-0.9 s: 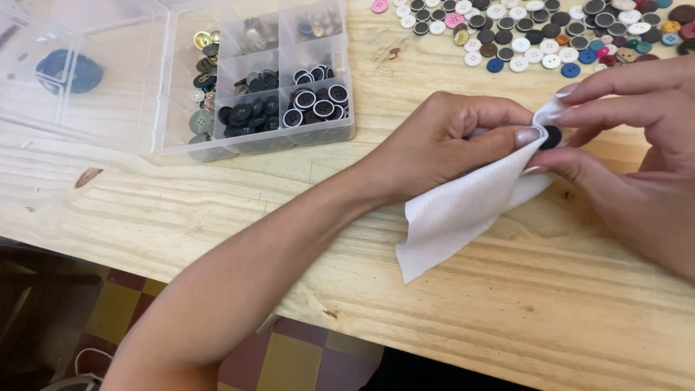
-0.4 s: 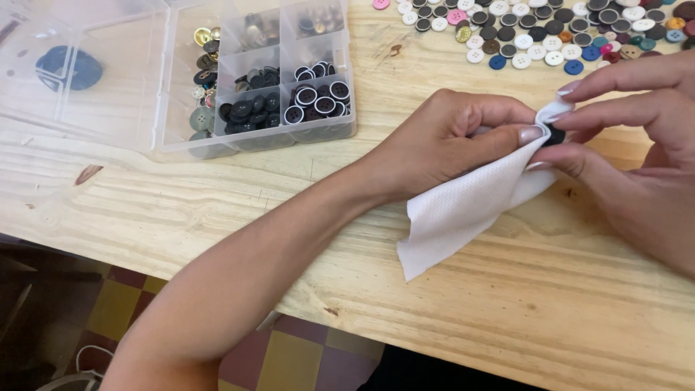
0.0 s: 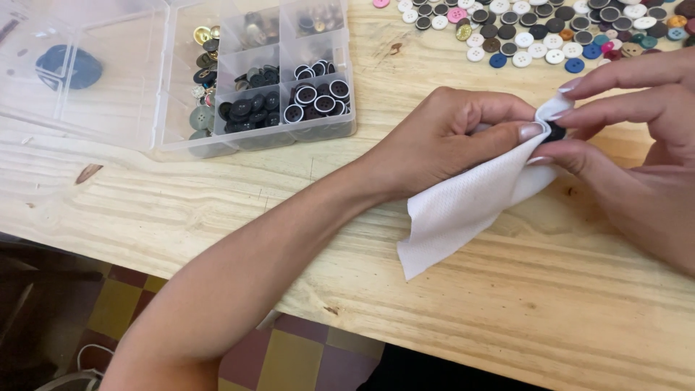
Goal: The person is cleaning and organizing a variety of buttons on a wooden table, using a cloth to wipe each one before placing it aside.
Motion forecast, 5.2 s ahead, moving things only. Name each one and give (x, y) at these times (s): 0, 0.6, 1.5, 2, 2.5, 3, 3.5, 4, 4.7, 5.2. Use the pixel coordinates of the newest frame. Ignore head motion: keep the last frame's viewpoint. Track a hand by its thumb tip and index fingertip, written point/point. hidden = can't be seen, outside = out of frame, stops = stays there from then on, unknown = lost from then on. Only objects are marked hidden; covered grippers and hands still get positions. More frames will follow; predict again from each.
white cloth: (470, 200) (472, 197) (475, 208) (466, 207) (466, 197) (466, 188) (458, 178) (469, 198) (489, 195) (488, 192)
black button: (554, 131) (550, 132) hidden hidden (539, 126) hidden hidden hidden hidden hidden
left hand: (538, 128)/(547, 151) (532, 126)/(545, 145) (546, 149)/(523, 158) (541, 137)/(533, 152) (525, 134)/(552, 122) (534, 127)/(544, 131) (527, 128)/(528, 137) (517, 126)/(518, 126) (517, 118)/(513, 123) (512, 109)/(534, 113)
right hand: (542, 140)/(570, 110) (553, 125)/(549, 107) (529, 153)/(553, 128) (536, 140)/(550, 131) (544, 127)/(561, 123) (546, 124)/(554, 112) (538, 141)/(540, 116) (538, 137)/(532, 116) (545, 125)/(527, 107) (546, 128)/(535, 103)

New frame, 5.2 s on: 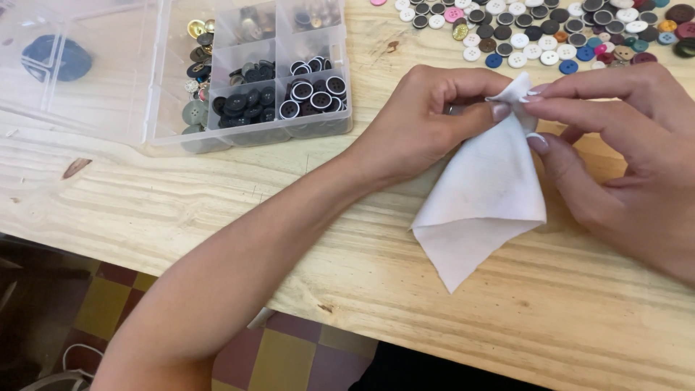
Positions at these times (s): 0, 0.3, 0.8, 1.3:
white cloth: (483, 190) (475, 186) stops
left hand: (508, 108)/(529, 111) (512, 106)/(516, 114) (523, 109)/(483, 117) (506, 109)/(488, 128)

